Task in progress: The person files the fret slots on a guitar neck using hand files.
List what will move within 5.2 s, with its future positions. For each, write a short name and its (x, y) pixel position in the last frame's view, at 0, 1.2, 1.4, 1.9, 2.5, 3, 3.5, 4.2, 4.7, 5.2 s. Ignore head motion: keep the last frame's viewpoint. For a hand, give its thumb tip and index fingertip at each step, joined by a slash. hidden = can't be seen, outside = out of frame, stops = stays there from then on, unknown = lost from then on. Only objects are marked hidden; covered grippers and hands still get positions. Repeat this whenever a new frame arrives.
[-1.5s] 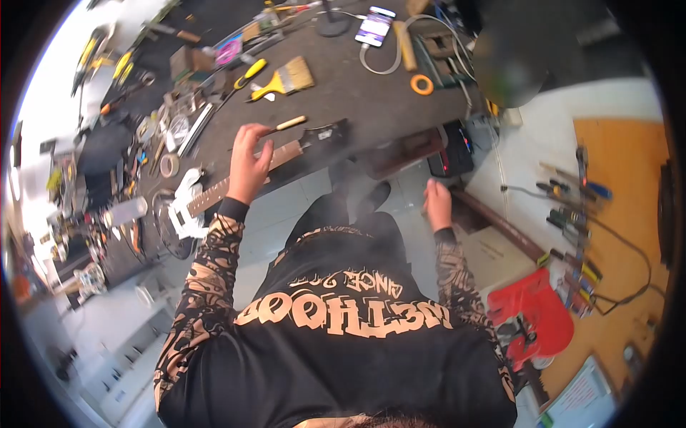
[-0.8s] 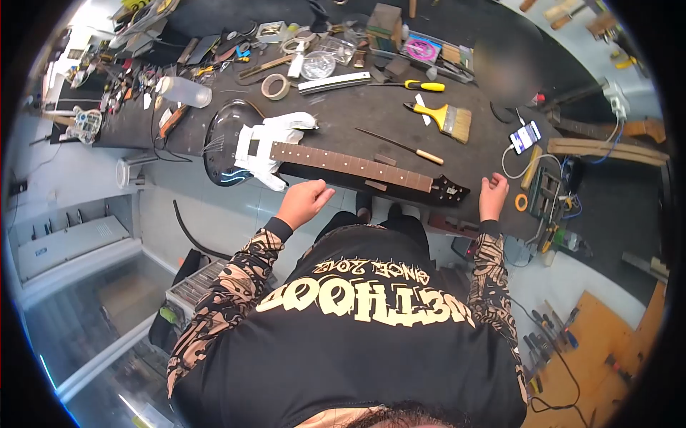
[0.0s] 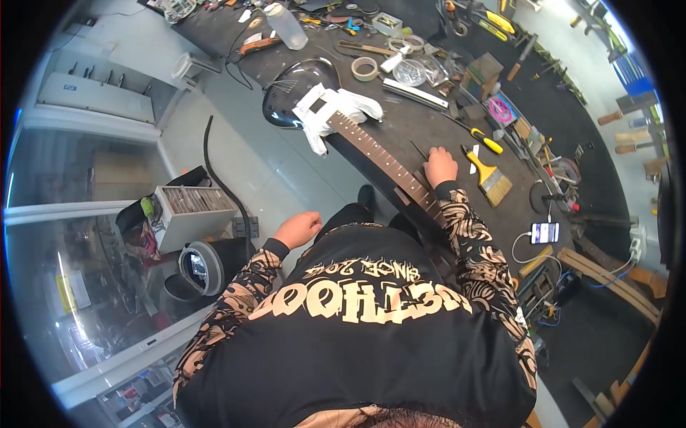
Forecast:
flat file with wooden handle: (426, 158) (313, 151) (307, 111) (303, 125) (311, 129) (323, 127) (314, 128) (319, 118) (316, 116) (327, 130)
left hand: (320, 226)/(317, 224) (289, 125)/(305, 122) (291, 98)/(303, 94) (293, 105)/(305, 107) (302, 111)/(313, 115) (310, 111)/(324, 110) (302, 114)/(314, 117) (303, 108)/(315, 107) (299, 109)/(311, 108) (299, 121)/(312, 121)
right hand: (430, 162)/(433, 156) (359, 117)/(355, 120) (358, 119)/(355, 124) (350, 117)/(352, 118) (336, 134)/(340, 116) (338, 135)/(342, 119) (340, 133)/(344, 118) (347, 129)/(349, 115) (336, 121)/(344, 111) (333, 126)/(331, 127)

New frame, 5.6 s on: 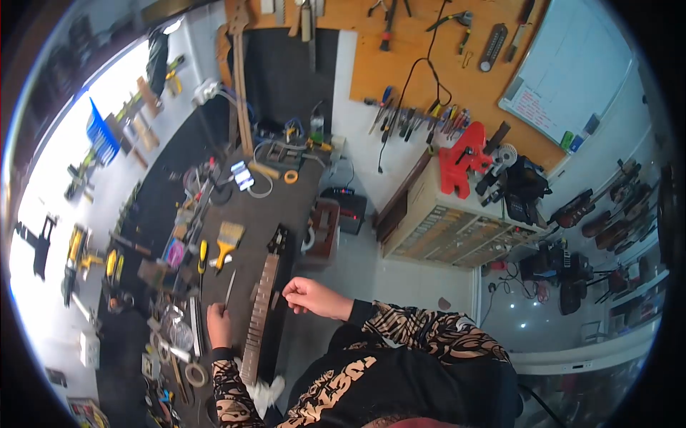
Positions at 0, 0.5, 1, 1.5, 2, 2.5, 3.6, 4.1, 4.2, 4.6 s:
flat file with wooden handle: (227, 299) (215, 298) (216, 287) (215, 294) (215, 294) (215, 294) (215, 294) hidden hidden hidden
thin file with dark green handle: hidden hidden hidden (376, 118) (386, 120) (373, 145) (225, 402) (239, 406) (241, 403) (240, 397)
left hand: (226, 312)/(224, 308) (214, 296)/(211, 291) (244, 257)/(240, 251) (304, 271)/(303, 266) (309, 269)/(307, 263) (338, 228)/(338, 220) (230, 409)/(228, 395) (246, 413)/(244, 400) (249, 411)/(245, 399) (250, 401)/(243, 394)
right hand: (287, 297)/(287, 297) (365, 210)/(365, 216) (372, 181)/(372, 191) (380, 123)/(377, 123) (388, 130)/(386, 129) (377, 157)/(370, 159) (220, 384)/(224, 386) (235, 390)/(236, 394) (237, 387)/(239, 392) (244, 381)/(240, 379)

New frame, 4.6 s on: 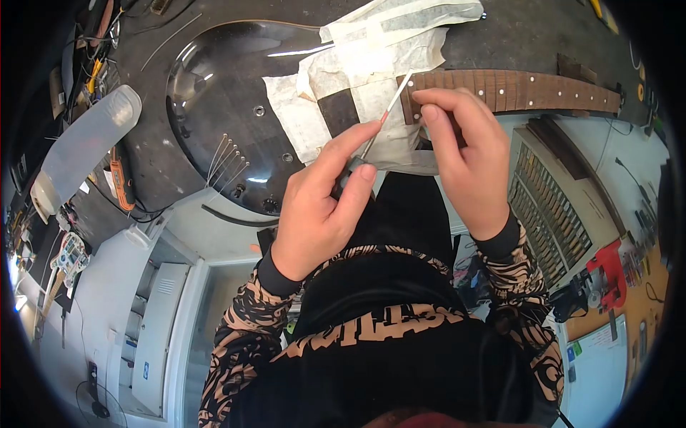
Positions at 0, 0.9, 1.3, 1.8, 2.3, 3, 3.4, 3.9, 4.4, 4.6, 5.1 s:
thin file with dark green handle: (371, 140) (372, 115) (389, 106) (383, 122) (380, 114) (367, 118) (394, 122) (393, 113) (407, 95) (403, 114) (409, 96)
left hand: (372, 170)/(373, 127) (366, 161)/(368, 117) (356, 165)/(365, 124) (375, 166)/(380, 122) (374, 161)/(374, 115) (366, 159)/(360, 108) (382, 173)/(382, 126) (379, 164)/(383, 118) (382, 153)/(396, 105) (388, 166)/(390, 122) (383, 152)/(395, 105)
right hand: (427, 116)/(420, 99) (435, 127)/(409, 88) (436, 127)/(410, 87) (444, 128)/(417, 84) (446, 129)/(417, 84) (443, 106)/(411, 74) (457, 128)/(427, 85) (455, 117)/(426, 82) (459, 128)/(431, 82) stops

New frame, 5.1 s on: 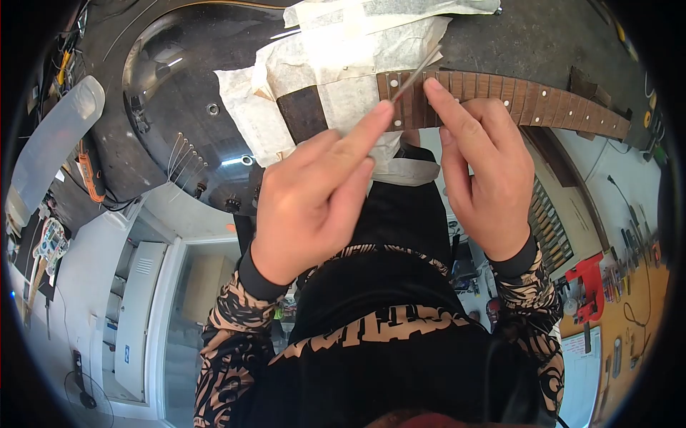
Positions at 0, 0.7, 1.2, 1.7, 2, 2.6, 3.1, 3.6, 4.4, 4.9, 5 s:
thin file with dark green handle: (393, 102) (393, 115) (407, 120) (400, 131) (417, 104) (334, 128) (346, 147) (407, 139) (421, 139) (415, 132) (416, 139)
left hand: (356, 165)/(376, 110) (370, 167)/(377, 109) (387, 176)/(399, 122) (378, 194)/(381, 143) (386, 173)/(406, 117) (320, 163)/(329, 97) (339, 190)/(336, 128) (400, 188)/(397, 140) (410, 192)/(411, 147) stops
right hand: (453, 141)/(429, 85) (460, 139)/(439, 84) (461, 141)/(441, 83) (461, 141)/(441, 84) (459, 140)/(442, 86) (472, 95)/(443, 69) (460, 91)/(427, 69) (485, 100)/(464, 75) (485, 115)/(464, 86) unknown

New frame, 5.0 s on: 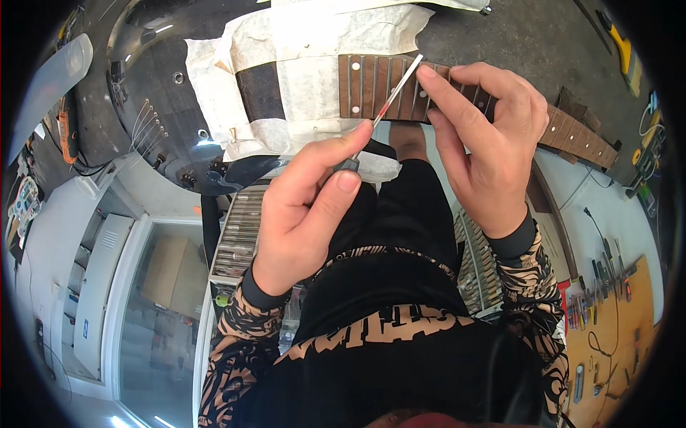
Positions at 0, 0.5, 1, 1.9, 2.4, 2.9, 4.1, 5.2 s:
thin file with dark green handle: (372, 127) (380, 121) (388, 107) (431, 81) (416, 96) (421, 119) (448, 101) (447, 128)
left hand: (357, 182)/(364, 131) (364, 174)/(374, 123) (366, 161)/(375, 109) (382, 143)/(413, 97) (385, 158)/(405, 108) (400, 169)/(415, 122) (427, 161)/(442, 112) (425, 174)/(434, 134)
right hand: (452, 114)/(427, 76) (458, 117)/(439, 79) (456, 116)/(437, 78) (460, 123)/(450, 84) (462, 124)/(449, 86) (468, 126)/(461, 85) (475, 128)/(475, 89) (500, 127)/(499, 93)

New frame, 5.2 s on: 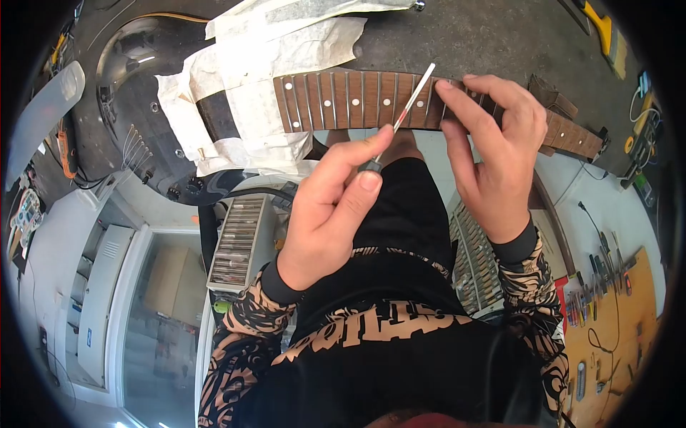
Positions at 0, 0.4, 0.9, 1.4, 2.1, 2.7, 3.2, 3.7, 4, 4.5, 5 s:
thin file with dark green handle: (392, 132) (421, 96) (405, 111) (407, 136) (425, 102) (453, 101) (439, 109) (431, 130) (453, 112) (442, 127) (447, 141)
left hand: (370, 179)/(382, 139) (386, 158)/(412, 103) (387, 166)/(396, 120) (392, 189)/(398, 142) (402, 160)/(412, 113) (421, 155)/(440, 111) (423, 166)/(431, 122) (412, 179)/(417, 140) (432, 168)/(451, 122) (422, 182)/(435, 139) (431, 192)/(436, 147)
right hand: (456, 125)/(444, 90) (452, 129)/(440, 92) (451, 128)/(436, 92) (455, 132)/(447, 94) (458, 133)/(450, 95) (470, 134)/(469, 98) (469, 135)/(466, 100) (484, 127)/(479, 96) (491, 133)/(483, 100) (490, 133)/(480, 103) (492, 135)/(491, 103)

